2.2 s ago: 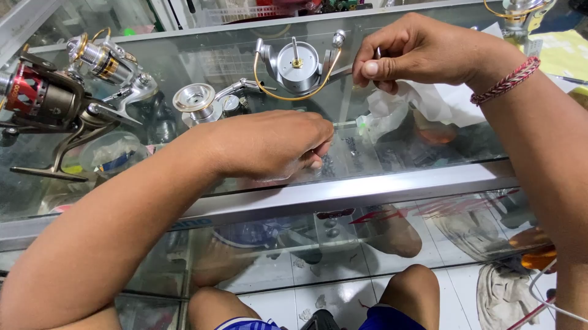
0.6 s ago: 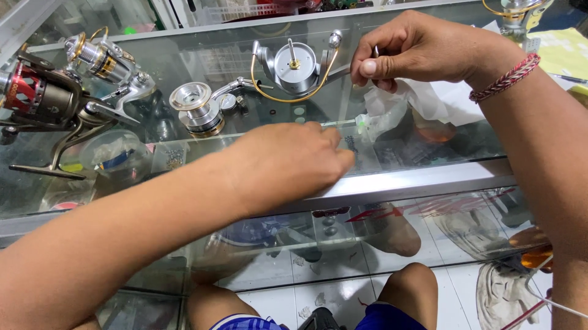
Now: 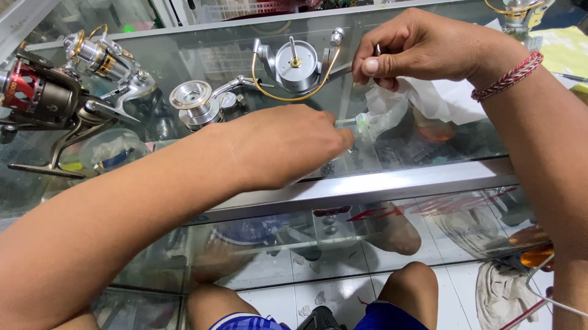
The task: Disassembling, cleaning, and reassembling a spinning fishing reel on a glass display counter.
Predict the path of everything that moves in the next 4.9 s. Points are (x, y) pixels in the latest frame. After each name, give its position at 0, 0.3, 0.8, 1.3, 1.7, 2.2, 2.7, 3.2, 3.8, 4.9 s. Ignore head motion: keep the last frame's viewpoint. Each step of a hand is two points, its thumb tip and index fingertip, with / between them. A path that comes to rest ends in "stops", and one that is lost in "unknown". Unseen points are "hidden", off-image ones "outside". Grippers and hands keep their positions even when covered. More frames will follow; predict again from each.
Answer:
left hand: (303, 147)/(324, 149) (317, 156)/(326, 157) (295, 147)/(308, 152) (312, 156)/(312, 155) (310, 150)/(308, 156) (296, 146)/(311, 160) (321, 157)/(331, 156) (317, 147)/(316, 151) (322, 125)/(337, 119) (287, 23)/(299, 32)

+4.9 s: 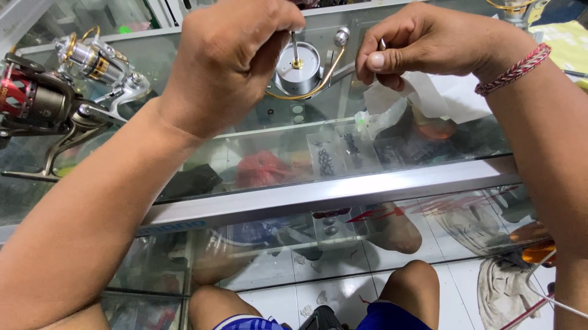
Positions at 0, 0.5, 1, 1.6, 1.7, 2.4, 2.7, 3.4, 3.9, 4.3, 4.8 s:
silver spinning reel body with gold bail: (299, 66) (299, 67) (298, 66) (294, 67) (294, 68) (293, 67) (292, 69) (291, 71) (291, 71) (285, 115) (254, 180)
small toothed metal washer: hidden hidden hidden (290, 29) (290, 29) (289, 30) (285, 31) (285, 33) (286, 58) (272, 110) (254, 180)
left hand: (283, 23)/(295, 32) (285, 24)/(293, 40) (289, 22)/(296, 23) (290, 35)/(286, 23) (288, 35)/(286, 22) (287, 36)/(284, 24) (292, 41)/(295, 18) (295, 46)/(288, 40) (292, 35)/(293, 35) (260, 207)/(216, 32) (269, 216)/(269, 166)
right hand: (371, 69)/(365, 82) (372, 68)/(365, 82) (373, 66)/(364, 80) (370, 71)/(363, 84) (370, 72)/(363, 85) (368, 72)/(360, 85) (368, 74)/(360, 86) (368, 76)/(360, 89) (368, 78)/(361, 90) (376, 135)/(358, 142) (377, 183)/(320, 160)

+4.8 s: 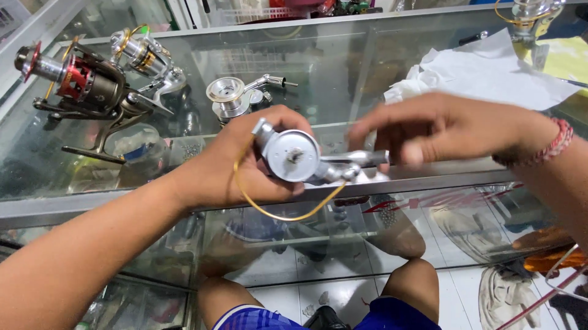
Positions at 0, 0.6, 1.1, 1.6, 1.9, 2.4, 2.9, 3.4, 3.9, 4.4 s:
silver spinning reel body with gold bail: (294, 157) (235, 128) (287, 130) (280, 128) (275, 130) (291, 124) (300, 121) (303, 120) (302, 123) (292, 106)
small dark red washer: (303, 103) (303, 103) (303, 103) (303, 103) (303, 103) (306, 110) (309, 117) (311, 116) (303, 110) (295, 106)
small toothed metal washer: (294, 157) (231, 125) (289, 128) (280, 125) (275, 128) (293, 122) (304, 118) (307, 118) (307, 122) (293, 105)
left hand: (305, 189)/(308, 145) (260, 157)/(240, 107) (296, 169)/(299, 116) (284, 164)/(295, 116) (284, 166)/(294, 119) (292, 158)/(300, 110) (307, 148)/(304, 106) (309, 149)/(306, 105) (309, 150)/(308, 107) (301, 144)/(300, 88)
right hand: (405, 159)/(349, 144) (345, 100)/(289, 102) (324, 117)/(316, 117) (327, 117)/(318, 118) (331, 111)/(323, 109) (336, 97)/(332, 100) (327, 116)/(316, 110) (322, 114)/(316, 115) (318, 127)/(316, 122) (343, 73)/(323, 59)

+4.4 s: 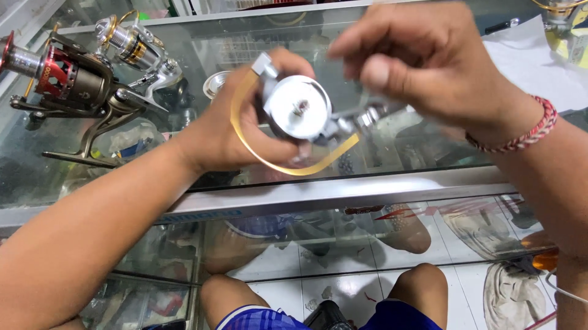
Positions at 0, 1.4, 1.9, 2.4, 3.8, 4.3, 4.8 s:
silver spinning reel body with gold bail: (300, 109) (228, 62) (224, 62) (229, 79) (282, 117) (284, 119) (278, 124)
silver reel spool: (216, 85) hidden hidden hidden (312, 113) (319, 128) (312, 143)
small dark red washer: (302, 106) (226, 47) (219, 47) (226, 67) hidden hidden hidden
small toothed metal washer: (300, 108) (226, 52) (220, 52) (227, 72) hidden hidden hidden
left hand: (309, 152)/(309, 88) (251, 117)/(251, 38) (245, 122)/(252, 38) (240, 138)/(255, 54) (302, 149)/(297, 99) (298, 147)/(309, 105) (296, 147)/(306, 112)
right hand: (362, 73)/(336, 55) (287, 97)/(292, 102) (241, 114)/(237, 98) (232, 102)/(231, 76) (321, 142)/(290, 86) (338, 153)/(329, 83) (339, 138)/(282, 141)

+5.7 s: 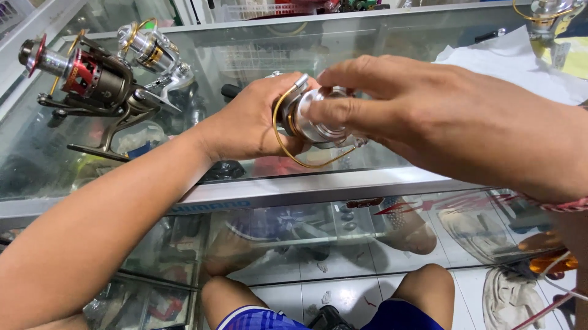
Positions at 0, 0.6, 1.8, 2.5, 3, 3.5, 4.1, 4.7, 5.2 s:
silver spinning reel body with gold bail: (286, 116) (286, 115) (273, 97) (294, 110) (291, 108) (289, 111) stops
silver reel spool: (319, 116) (315, 116) (258, 52) (286, 69) (313, 94) (316, 109) (315, 116) stops
round silver drag knob: hidden hidden hidden (332, 66) (332, 80) (333, 96) (330, 107) stops
left hand: (308, 140)/(314, 109) (308, 140)/(312, 105) (274, 109)/(295, 81) (288, 102)/(302, 56) (314, 139)/(316, 83) (307, 140)/(313, 91) (319, 152)/(317, 102) stops
right hand: (363, 118)/(315, 114) (344, 133)/(317, 100) (323, 93)/(297, 90) (336, 73)/(327, 63) (341, 94)/(335, 73) (345, 106)/(337, 95) (349, 115)/(339, 113) (358, 118)/(336, 114) (352, 114)/(336, 112)

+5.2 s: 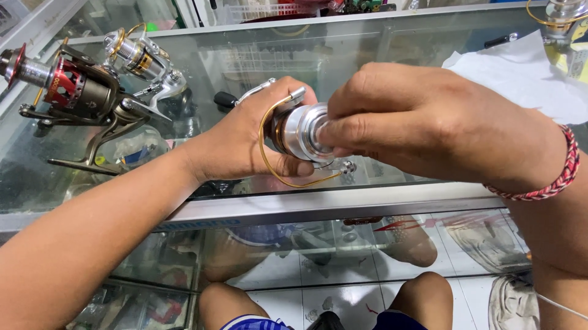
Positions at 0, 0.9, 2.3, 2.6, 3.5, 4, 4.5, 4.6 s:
right hand: (344, 138)/(327, 135) (325, 135)/(356, 130) (329, 138)/(346, 127) (348, 155)/(317, 153) (332, 137)/(328, 124) (333, 142)/(322, 130) (341, 143)/(314, 138) (349, 141)/(316, 128)

